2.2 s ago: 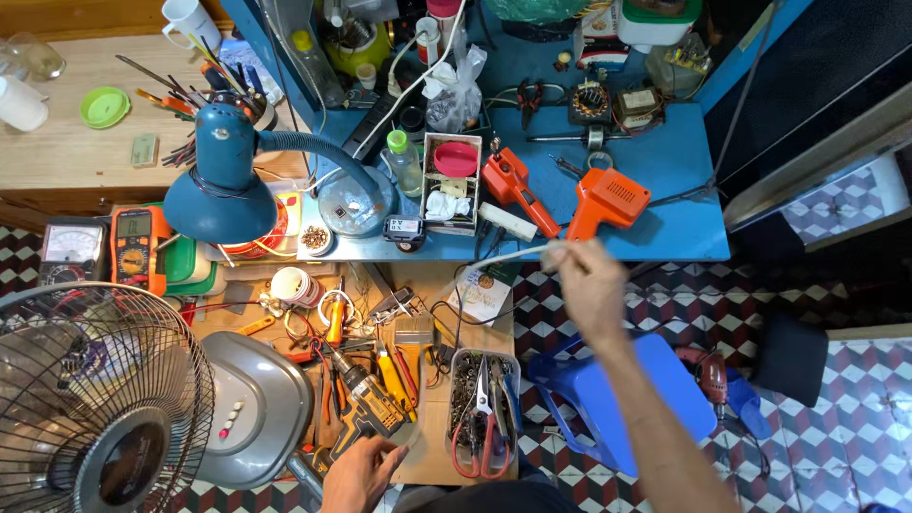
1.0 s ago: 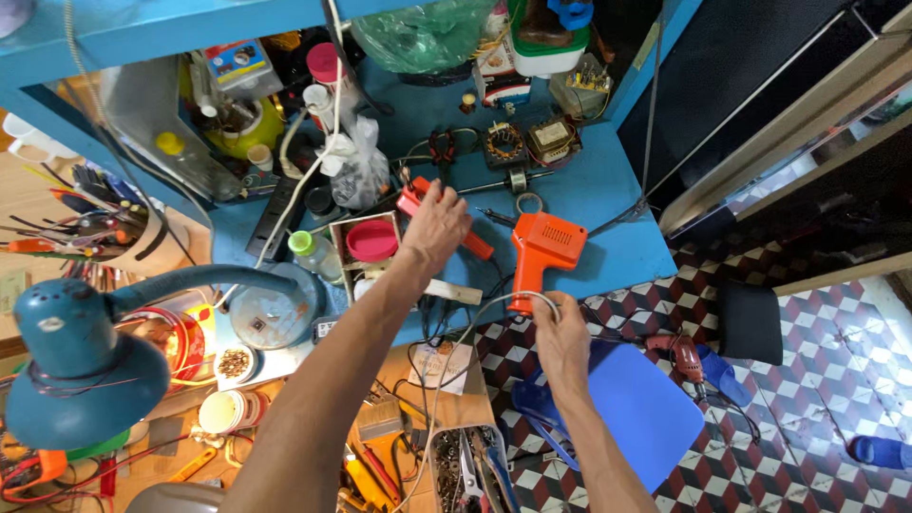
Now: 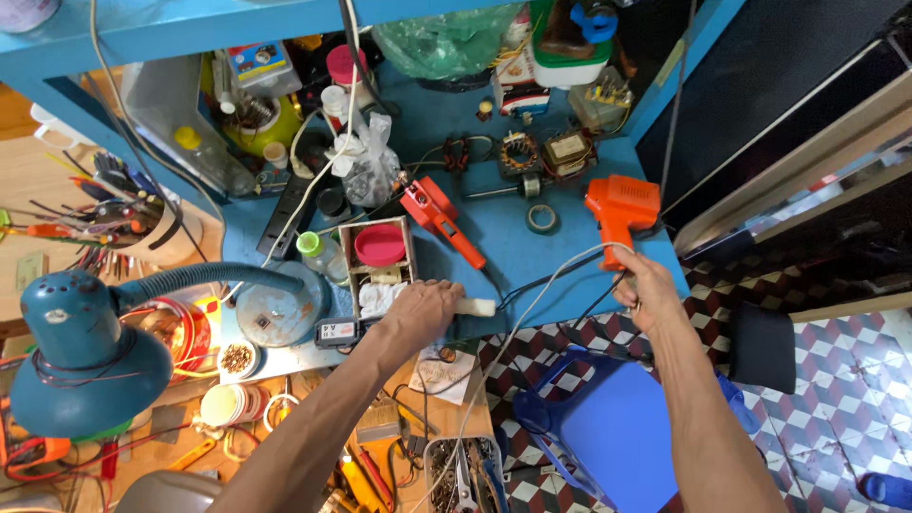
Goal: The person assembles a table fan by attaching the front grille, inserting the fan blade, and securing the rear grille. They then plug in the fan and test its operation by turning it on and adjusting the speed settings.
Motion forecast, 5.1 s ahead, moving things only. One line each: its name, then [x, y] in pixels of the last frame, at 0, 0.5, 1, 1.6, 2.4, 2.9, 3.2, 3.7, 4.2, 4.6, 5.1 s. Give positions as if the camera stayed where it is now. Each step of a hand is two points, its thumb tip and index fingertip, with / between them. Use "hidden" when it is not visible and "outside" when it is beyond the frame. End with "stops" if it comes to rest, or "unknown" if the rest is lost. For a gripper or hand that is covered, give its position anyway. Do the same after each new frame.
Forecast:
white power cord with plug: [527, 311] [503, 327] [475, 321] [481, 314] [437, 344] [454, 305] stops
white power strip: [467, 305] [482, 293] [480, 290] [477, 290] [463, 296] [453, 300] [455, 294] [462, 293] [461, 296] [469, 290] [454, 306]
black plug with cord: hidden hidden hidden hidden [459, 306] [459, 306] [464, 297] [471, 289] [470, 280] [481, 281] [481, 281]
left hand: [447, 307]/[457, 294] [468, 292]/[466, 286] [459, 284]/[461, 289] [460, 283]/[460, 287] [402, 398]/[402, 374] [441, 342]/[439, 304] [451, 311]/[450, 286] [455, 311]/[449, 282] [455, 308]/[454, 302] [457, 312]/[452, 285] outside
right hand: [618, 250]/[608, 254] [616, 298]/[608, 286] [496, 287]/[493, 278] [482, 284]/[485, 270] [484, 281]/[490, 277] [465, 307]/[484, 298] [454, 304]/[462, 302] [467, 344]/[491, 352] [474, 301]/[475, 321] [592, 429]/[615, 409] [462, 512]/[455, 477]

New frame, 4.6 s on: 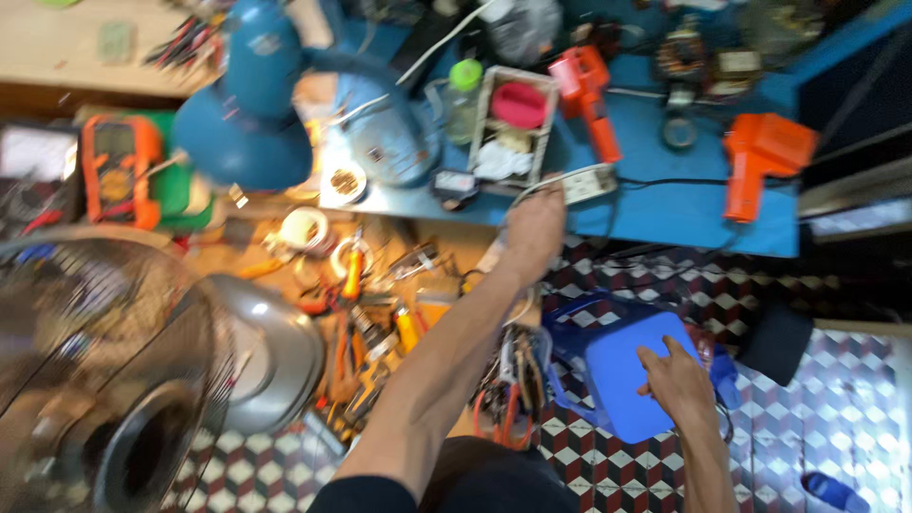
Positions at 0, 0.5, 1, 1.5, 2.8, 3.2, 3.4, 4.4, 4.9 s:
left hand: [554, 205]/[557, 178] [353, 367]/[330, 362] [311, 348]/[256, 334] [308, 358]/[264, 345] [237, 469]/[258, 455] [273, 469]/[295, 458] [297, 471]/[294, 445] [300, 367]/[266, 375] [298, 363]/[272, 371]
right hand: [643, 349]/[664, 340] [506, 383]/[502, 355] [503, 395]/[496, 365] [493, 376]/[485, 346] [333, 390]/[336, 357] [407, 407]/[402, 389] [430, 390]/[425, 371] [453, 338]/[453, 324] [447, 344]/[449, 331]

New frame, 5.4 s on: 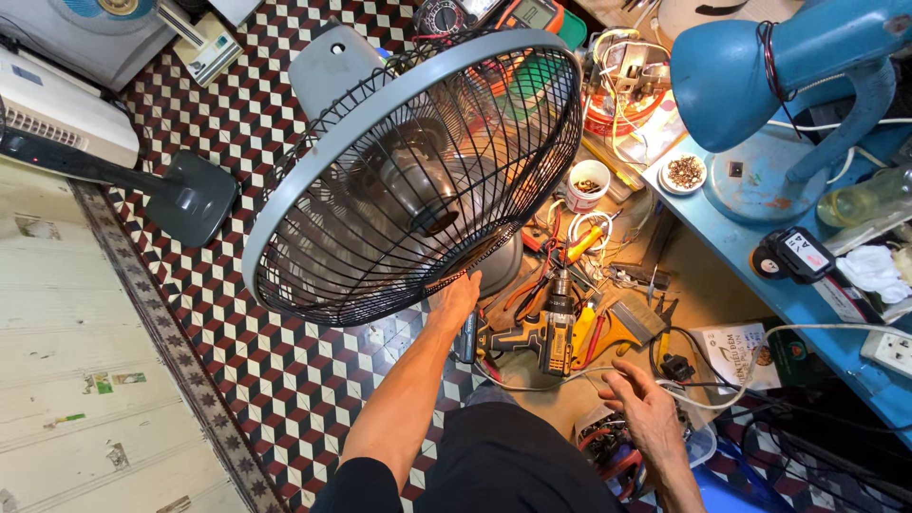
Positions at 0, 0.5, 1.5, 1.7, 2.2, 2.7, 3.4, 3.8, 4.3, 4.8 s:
left hand: [482, 271]/[463, 262] [481, 271]/[461, 259] [479, 280]/[456, 249] [476, 278]/[455, 253] [473, 279]/[457, 264] [471, 283]/[454, 259] [469, 280]/[452, 263] [469, 280]/[452, 257] [519, 288]/[503, 252] [564, 326]/[554, 267]

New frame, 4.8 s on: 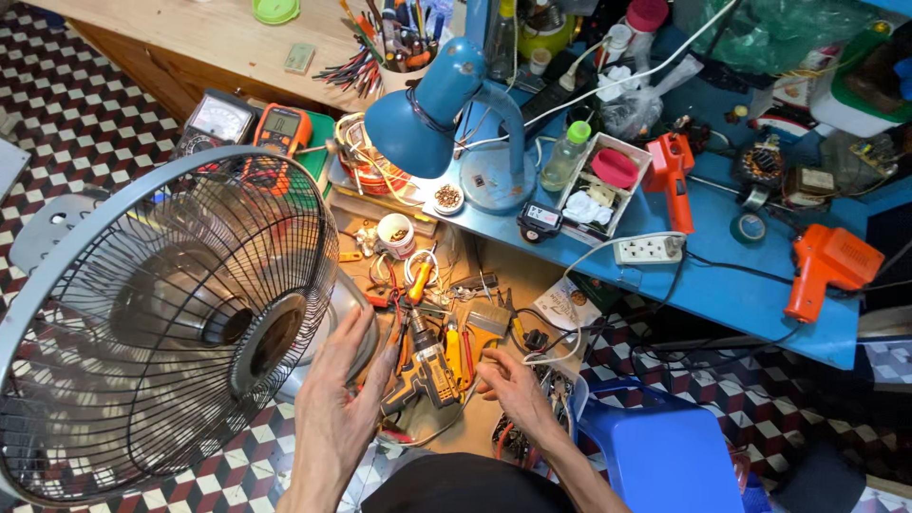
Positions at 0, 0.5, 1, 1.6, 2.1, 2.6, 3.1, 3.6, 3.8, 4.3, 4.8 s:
left hand: [391, 356]/[363, 313] [349, 393]/[328, 356] outside [265, 366]/[273, 346] [301, 346]/[294, 332] [305, 335]/[303, 334] [57, 283]/[50, 260] [69, 250]/[59, 218] [63, 250]/[52, 218] [80, 245]/[70, 217] [85, 242]/[62, 214]
right hand: [482, 365]/[484, 352] [422, 378]/[437, 313] [398, 361]/[397, 307] [396, 301]/[411, 252] [417, 331]/[419, 295] [425, 356]/[418, 352] [430, 348]/[418, 342] [401, 361]/[397, 345] [389, 364]/[387, 351] [383, 367]/[384, 356] [375, 371]/[379, 358]

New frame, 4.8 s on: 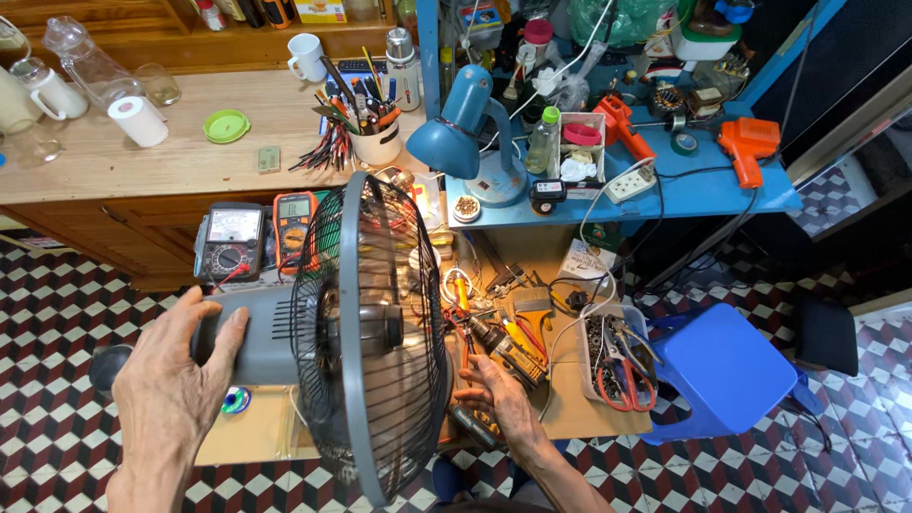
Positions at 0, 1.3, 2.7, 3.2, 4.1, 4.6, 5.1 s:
left hand: [240, 319]/[208, 305] [369, 430]/[363, 418] [229, 438]/[201, 403] outside outside [382, 411]/[391, 393] [390, 406]/[391, 396]
right hand: [488, 359]/[473, 361] [495, 406]/[498, 386] [493, 429]/[503, 401] [522, 504]/[514, 491] outside outside outside

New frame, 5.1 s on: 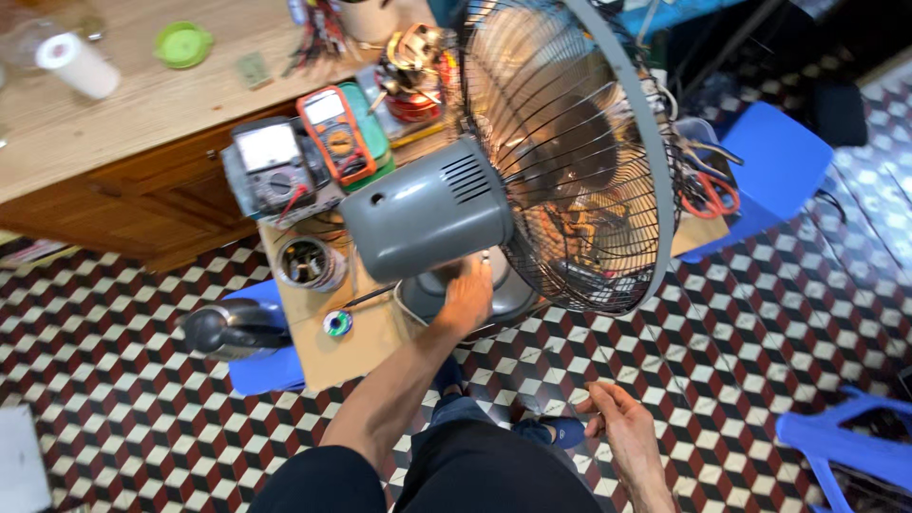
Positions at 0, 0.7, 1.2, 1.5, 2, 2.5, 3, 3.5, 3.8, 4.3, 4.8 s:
red-handled scissors: [704, 187] [704, 187] [704, 187] [704, 187] [704, 187] [704, 187] [704, 187] [701, 175] [703, 170] [691, 186] [700, 167]
blue-handled pliers: [708, 154] [708, 154] [708, 154] [708, 154] [708, 154] [708, 154] [708, 154] [699, 161] [704, 162] [694, 156] [699, 173]
left hand: [491, 280]/[488, 272] [475, 294]/[468, 279] [490, 293]/[471, 261] [497, 298]/[482, 265] [534, 281]/[511, 262] [615, 206]/[609, 218] [674, 217]/[661, 211] [713, 198]/[698, 207] [712, 191]/[698, 203] [681, 211]/[668, 223] [702, 194]/[685, 198]
right hand: [597, 387]/[588, 386] [551, 372]/[544, 371] [665, 407]/[657, 406] [680, 383]/[671, 380] [686, 257]/[680, 266] [737, 163]/[743, 149] [714, 179]/[717, 178] [702, 197]/[694, 214] [712, 206]/[700, 217] [681, 182]/[689, 174] [686, 215]/[670, 205]

